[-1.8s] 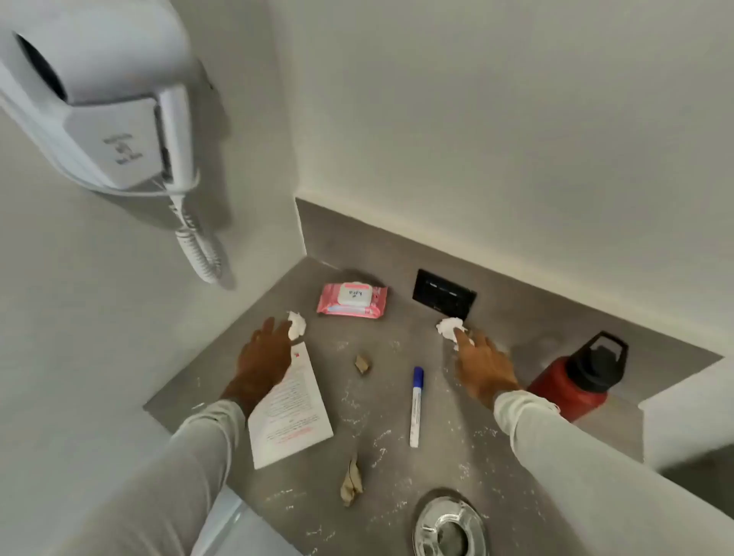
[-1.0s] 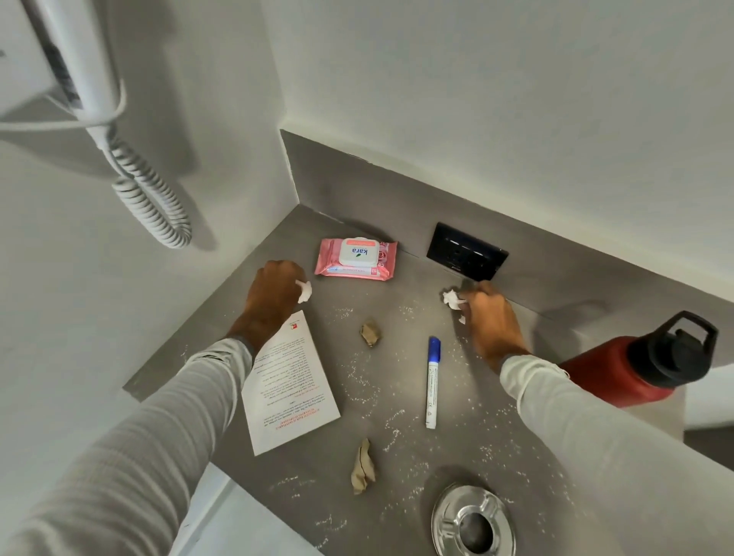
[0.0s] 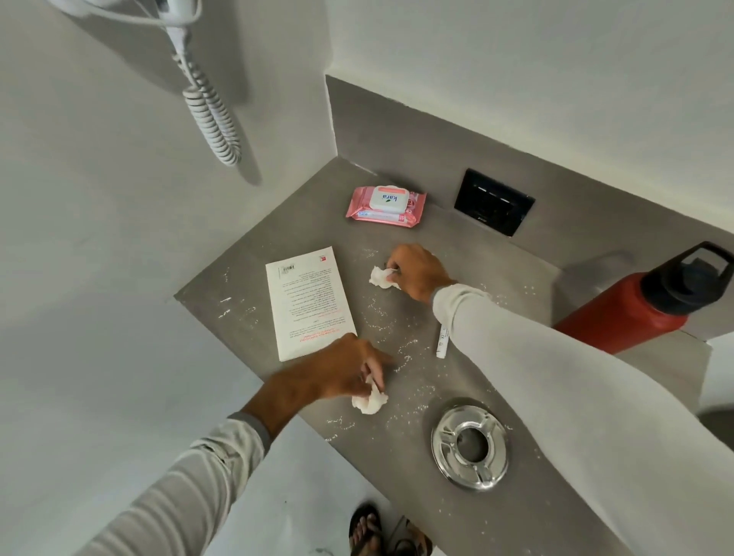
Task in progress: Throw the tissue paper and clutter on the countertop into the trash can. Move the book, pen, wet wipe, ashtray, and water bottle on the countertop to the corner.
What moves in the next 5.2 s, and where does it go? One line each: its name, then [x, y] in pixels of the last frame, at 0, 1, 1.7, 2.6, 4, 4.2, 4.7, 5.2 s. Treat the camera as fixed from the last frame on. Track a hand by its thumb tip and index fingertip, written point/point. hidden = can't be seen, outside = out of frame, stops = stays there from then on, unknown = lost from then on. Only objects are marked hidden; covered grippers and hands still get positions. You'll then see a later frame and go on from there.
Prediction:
crumpled white tissue: [369, 400] [484, 449] outside outside hidden hidden hidden hidden
crumpled white tissue: [383, 277] [565, 410] outside outside hidden hidden hidden hidden
small brown scrap: [393, 271] [589, 399] hidden hidden hidden hidden hidden hidden
white paperback book: [311, 302] [311, 302] [311, 302] [311, 302] [311, 302] [311, 302] [310, 302] [285, 276]
left hand: [364, 388]/[382, 390] [467, 444]/[484, 437] outside outside [330, 404]/[284, 342] [300, 342]/[260, 304] [283, 290]/[271, 271] [279, 258]/[265, 241]
right hand: [390, 275]/[393, 271] [586, 424]/[580, 403] outside outside [451, 365]/[472, 284] [401, 322]/[412, 262] [347, 291]/[347, 295] [324, 271]/[326, 268]

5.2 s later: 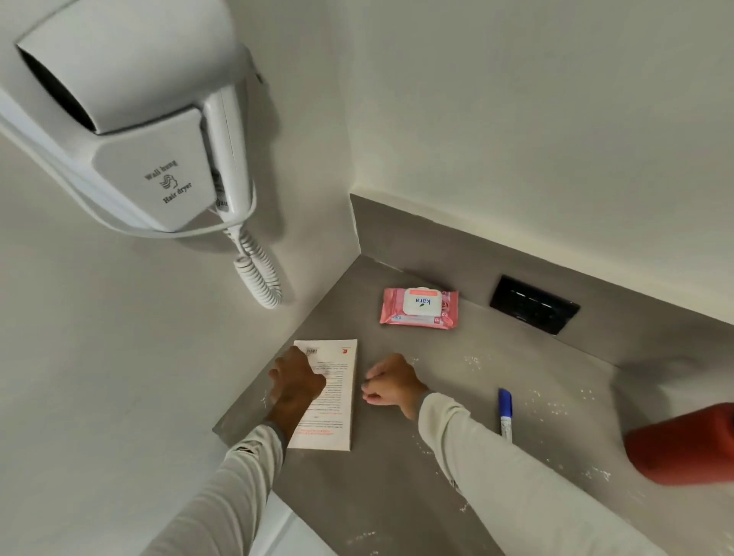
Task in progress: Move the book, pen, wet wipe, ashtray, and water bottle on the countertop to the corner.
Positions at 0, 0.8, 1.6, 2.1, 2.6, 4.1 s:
white paperback book: [326, 397] [335, 343] [349, 306] [362, 291] [357, 306] [357, 306]
white marker with blue cap: [506, 416] [506, 416] [506, 416] [503, 427] [500, 438] [391, 306]
pink wet wipes pack: [420, 307] [420, 307] [420, 307] [420, 307] [420, 307] [428, 271]
left hand: [318, 378]/[301, 358] [299, 367]/[304, 354] [321, 347]/[334, 323] [335, 327]/[348, 308] [395, 359]/[392, 328] [377, 328]/[379, 314]
right hand: [367, 391]/[367, 385] [380, 331]/[383, 335] [372, 335]/[369, 326] [460, 348]/[472, 331] [481, 403]/[514, 400] [428, 289]/[442, 258]

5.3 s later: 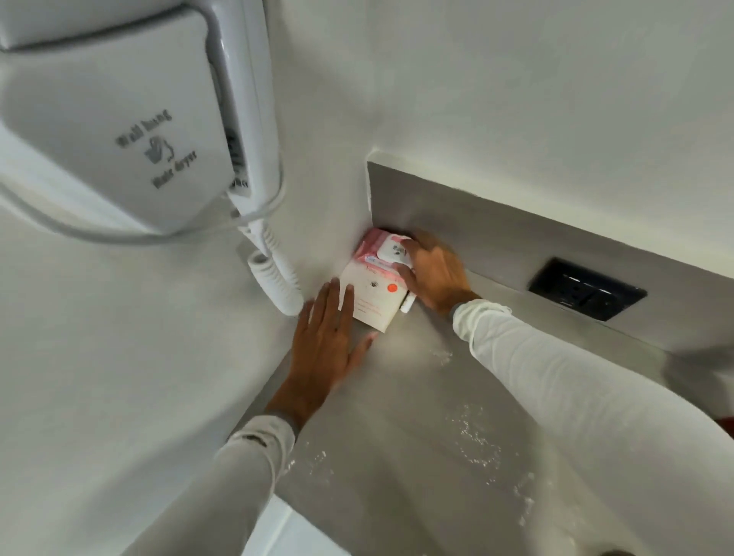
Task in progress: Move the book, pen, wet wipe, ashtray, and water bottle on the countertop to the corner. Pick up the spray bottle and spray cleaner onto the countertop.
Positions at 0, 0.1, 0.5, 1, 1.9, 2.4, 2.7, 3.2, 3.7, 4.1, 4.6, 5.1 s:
round steel ashtray: outside outside outside outside [431, 372] [374, 285] [373, 283] [372, 280] [364, 278] stops
red water bottle: [727, 425] [727, 425] [727, 425] [727, 425] [574, 307] [486, 256] [465, 246] [459, 245] [459, 252] stops
left hand: [371, 328]/[343, 286] [387, 335]/[357, 290] [523, 494]/[475, 429] outside [460, 428]/[446, 347] [396, 308]/[370, 266] [389, 302]/[364, 263] [392, 300]/[364, 259] [472, 378]/[455, 335] outside outside outside
right hand: [396, 266]/[405, 241] [421, 282]/[429, 249] [551, 455]/[561, 396] outside [546, 343]/[578, 302] [454, 283]/[489, 253] [433, 275]/[470, 241] [445, 298]/[474, 257] [581, 401]/[607, 348] outside outside outside

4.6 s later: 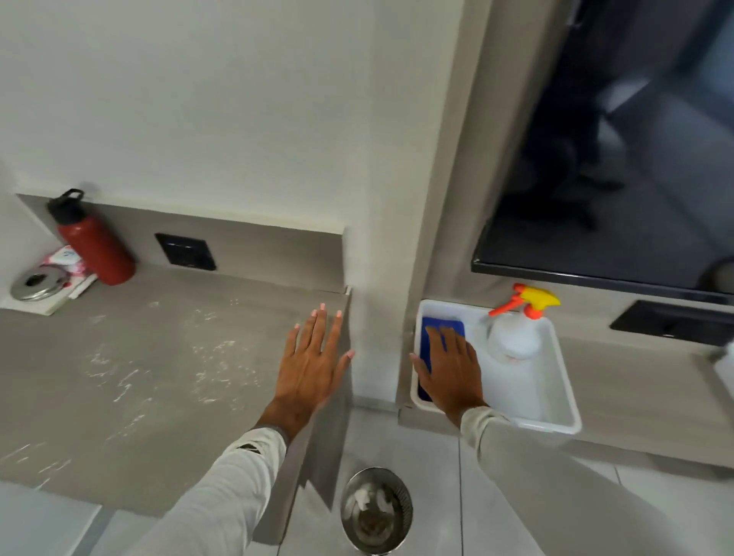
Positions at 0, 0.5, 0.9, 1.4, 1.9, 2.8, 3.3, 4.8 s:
spray bottle with yellow and orange nozzle: [517, 328] [517, 328] [486, 333] [297, 388] [330, 419] [217, 434] [45, 456] [368, 380]
left hand: [347, 351]/[332, 319] [435, 362]/[412, 326] [455, 383]/[419, 339] [334, 417]/[297, 378] [341, 461]/[333, 425] [233, 466]/[213, 426] [38, 470]/[29, 444] [394, 434]/[353, 381]
right hand: [417, 356]/[433, 334] [514, 331]/[536, 311] [484, 325]/[491, 319] [245, 374]/[268, 346] [298, 369]/[314, 387] [136, 392]/[169, 401] outside [347, 368]/[369, 372]

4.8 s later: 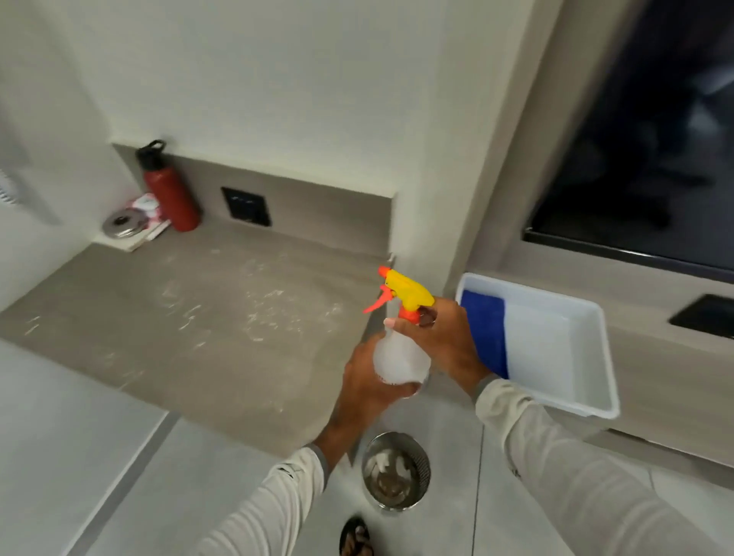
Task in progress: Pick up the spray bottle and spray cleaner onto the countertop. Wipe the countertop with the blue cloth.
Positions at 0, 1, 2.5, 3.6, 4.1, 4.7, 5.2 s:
spray bottle with yellow and orange nozzle: [403, 340] [553, 316] [566, 316] stops
blue cloth: [486, 330] [490, 334] [445, 280] [254, 423] [281, 365] [324, 291] [333, 267]
left hand: [424, 386]/[390, 335] [489, 340]/[485, 326] [461, 321]/[454, 299] [225, 417]/[223, 388] [260, 374]/[264, 343] [308, 296]/[310, 273] [316, 272]/[318, 252]
right hand: [387, 318]/[407, 326] [566, 293]/[583, 283] [454, 259]/[453, 248] [273, 444]/[293, 400] [283, 383]/[313, 354] [331, 299]/[353, 281] [338, 274]/[359, 264]

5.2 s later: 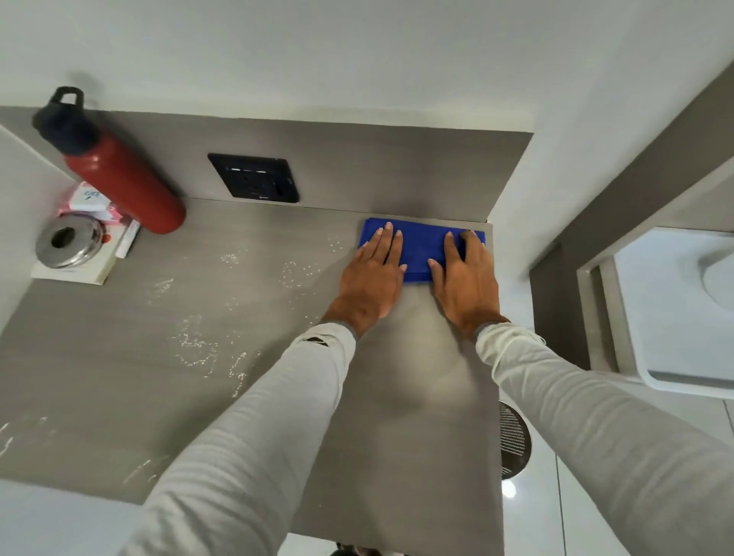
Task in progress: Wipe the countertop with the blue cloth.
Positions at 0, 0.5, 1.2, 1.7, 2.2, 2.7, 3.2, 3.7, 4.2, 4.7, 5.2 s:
blue cloth: [420, 250] [335, 258] [271, 458] [247, 449] [236, 363] [315, 255] [215, 274] [192, 349] [188, 453] [140, 390] [155, 299]
left hand: [401, 263]/[391, 230] [312, 273]/[305, 241] [267, 428]/[263, 416] [279, 436]/[265, 402] [258, 352]/[256, 313] [328, 249]/[339, 222] [233, 268]/[234, 236] [217, 343]/[211, 307] [218, 450]/[211, 402] [160, 390]/[170, 347] [172, 295]/[174, 260]
right hand: [434, 261]/[455, 237] [353, 272]/[361, 245] [291, 499]/[303, 490] [319, 381]/[329, 344] [311, 307]/[328, 268] [348, 275]/[362, 245] [323, 274]/[341, 242] [273, 292]/[290, 260] [247, 323]/[267, 285] [238, 330]/[257, 288] [232, 313]/[255, 270]

